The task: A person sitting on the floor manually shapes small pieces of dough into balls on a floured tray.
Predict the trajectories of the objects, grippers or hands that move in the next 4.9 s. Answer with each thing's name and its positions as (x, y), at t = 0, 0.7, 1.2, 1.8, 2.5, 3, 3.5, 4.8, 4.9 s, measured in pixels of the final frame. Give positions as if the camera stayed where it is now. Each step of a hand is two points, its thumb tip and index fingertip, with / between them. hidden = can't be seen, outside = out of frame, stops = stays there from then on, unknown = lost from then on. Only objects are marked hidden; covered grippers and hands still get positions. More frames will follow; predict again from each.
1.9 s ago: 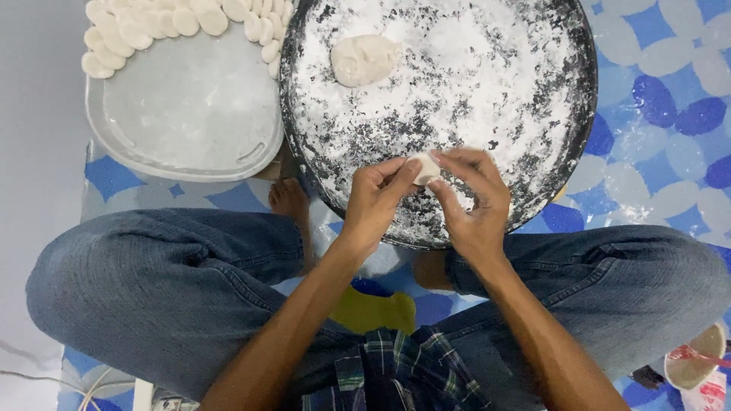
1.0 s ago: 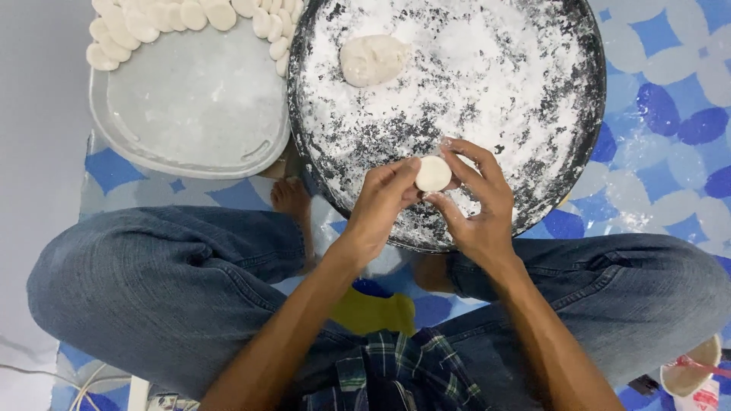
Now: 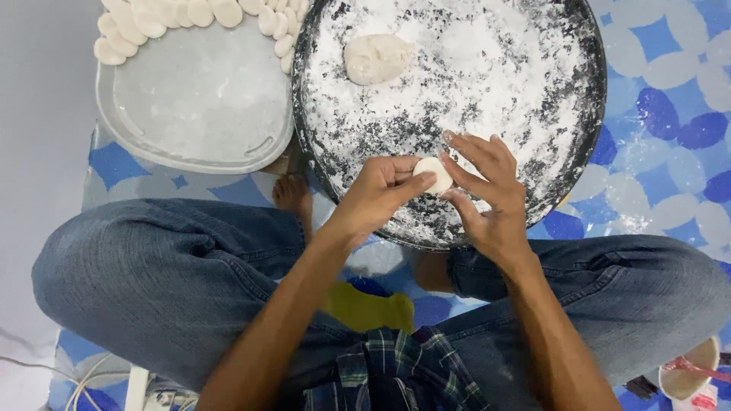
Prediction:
left hand: (435, 175)/(439, 164) (442, 179)/(444, 164) (435, 171)/(453, 174) (449, 188)/(454, 188) (440, 158)/(455, 166) (441, 171)/(446, 171) (451, 168)/(455, 166) (442, 158)/(434, 205) (444, 158)/(437, 205)
right hand: (440, 188)/(440, 158) (427, 199)/(437, 157) (423, 197)/(436, 155) (430, 192)/(437, 152) (437, 184)/(461, 137) (432, 185)/(448, 137) (430, 190)/(456, 141) (426, 191)/(441, 152) (424, 193)/(440, 154)

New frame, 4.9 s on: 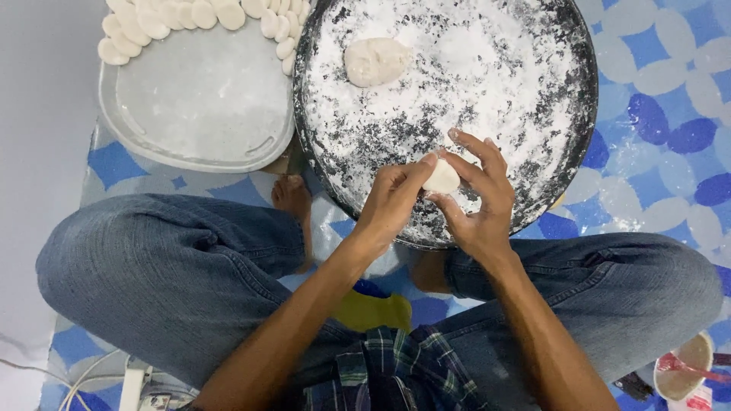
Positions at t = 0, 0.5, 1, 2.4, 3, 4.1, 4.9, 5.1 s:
small round dough disc: (441, 175) (443, 180) (424, 170) hidden (235, 21) stops
large dough lump: (377, 62) (377, 62) (377, 62) (377, 62) (377, 62) (377, 62) (386, 65) (391, 74)
left hand: (443, 153)/(436, 199) (456, 163)/(459, 194) (446, 172)/(449, 165) (230, 9)/outside (250, 50)/(251, 60) (278, 24)/outside (384, 88)/(382, 36) (382, 92)/(388, 55)
right hand: (423, 190)/(438, 151) (426, 193)/(449, 142) (473, 210)/(492, 123) (471, 174)/(474, 142) (466, 176)/(468, 147) (422, 164)/(431, 134) (395, 69)/(399, 38) (395, 86)/(396, 59)

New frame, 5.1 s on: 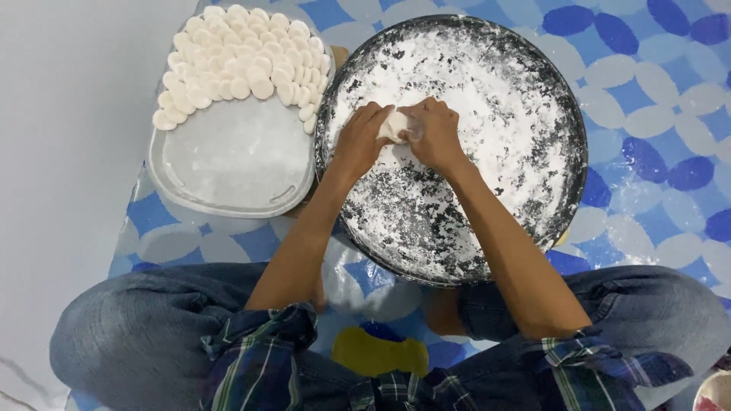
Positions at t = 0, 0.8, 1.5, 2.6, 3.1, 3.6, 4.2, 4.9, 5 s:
left hand: (388, 140)/(392, 109) (404, 149)/(403, 110) (396, 126)/(393, 104) (396, 124)/(404, 110) (402, 120)/(408, 119) (406, 123)/(405, 112) (392, 114)/(402, 103) (390, 112)/(401, 104) (387, 99)/(397, 98)
right hand: (400, 134)/(399, 112) (399, 140)/(399, 119) (410, 154)/(411, 145) (400, 145)/(408, 121) (409, 148)/(410, 151) (414, 135)/(428, 101) (407, 145)/(403, 133) (474, 76)/(486, 39) (465, 91)/(477, 37)

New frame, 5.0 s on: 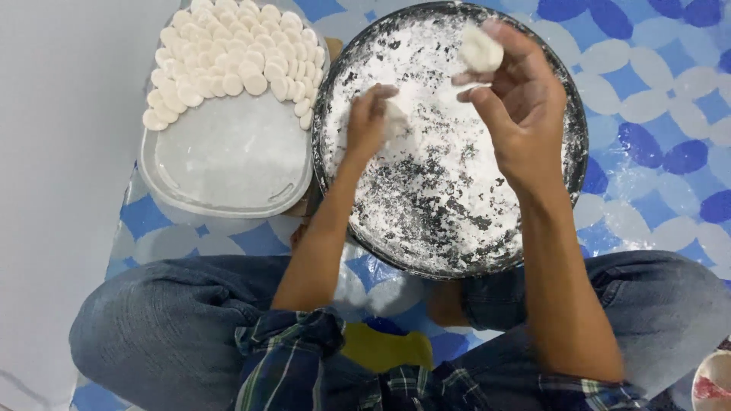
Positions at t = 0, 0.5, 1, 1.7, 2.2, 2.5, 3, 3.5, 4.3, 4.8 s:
small elongated dough piece: (481, 50) (576, 93) hidden hidden (433, 153) (418, 138) (409, 137) hidden hidden hidden
left hand: (386, 93)/(396, 91) (362, 87)/(377, 86) (506, 125)/(518, 120) (414, 125)/(416, 141) (428, 139)/(441, 116) (431, 133)/(424, 97) (432, 133)/(371, 83) (405, 120)/(396, 102) (371, 99)/(366, 82) (358, 104)/(347, 67)
right hand: (472, 85)/(485, 27) (570, 107)/(568, 87) (493, 145)/(520, 101) (449, 180)/(446, 128) (439, 154)/(440, 134) (436, 157)/(430, 122) (439, 147)/(475, 87) (457, 193)/(428, 104) (436, 218)/(432, 137) (429, 285)/(420, 157)

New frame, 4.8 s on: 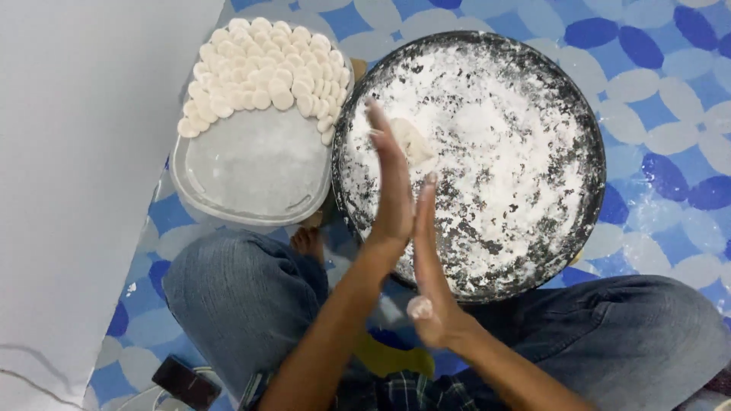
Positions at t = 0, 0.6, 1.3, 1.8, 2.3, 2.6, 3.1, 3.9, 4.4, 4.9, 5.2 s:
small elongated dough piece: hidden (411, 223) hidden hidden (531, 219) (492, 217) (444, 175) (455, 185) (462, 191) (449, 182) (469, 180)
left hand: (373, 146)/(367, 103) (386, 166)/(390, 135) (436, 178)/(416, 129) (480, 222)/(424, 129) (520, 251)/(526, 209) (498, 226)/(493, 216) (439, 170)/(446, 172) (457, 184)/(462, 160) (458, 198)/(483, 166) (436, 172)/(439, 158) (449, 185)/(441, 154)
right hand: (427, 322)/(429, 195) (449, 310)/(438, 204) (473, 240)/(459, 173) (485, 254)/(466, 213) (641, 186)/(616, 131) (594, 170)/(539, 124) (456, 192)/(441, 197) (470, 180)/(462, 175) (482, 174)/(468, 179) (465, 186)/(460, 170) (469, 184)/(473, 165)

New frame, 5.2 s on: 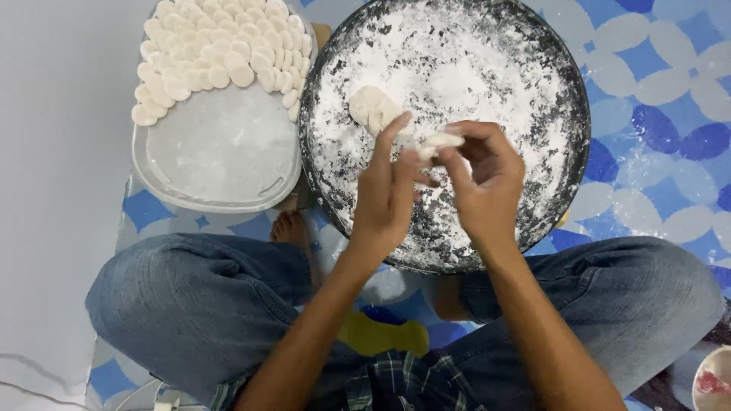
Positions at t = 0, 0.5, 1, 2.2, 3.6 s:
small elongated dough piece: (437, 145) (496, 135) (482, 187) hidden hidden
left hand: (412, 152)/(407, 118) (404, 353)/(398, 352) (385, 374)/(387, 351) (423, 120)/(416, 91) (437, 131)/(440, 120)
right hand: (439, 150)/(440, 127) (519, 135)/(516, 117) (498, 190)/(491, 172) (428, 172)/(440, 131) (453, 176)/(460, 153)

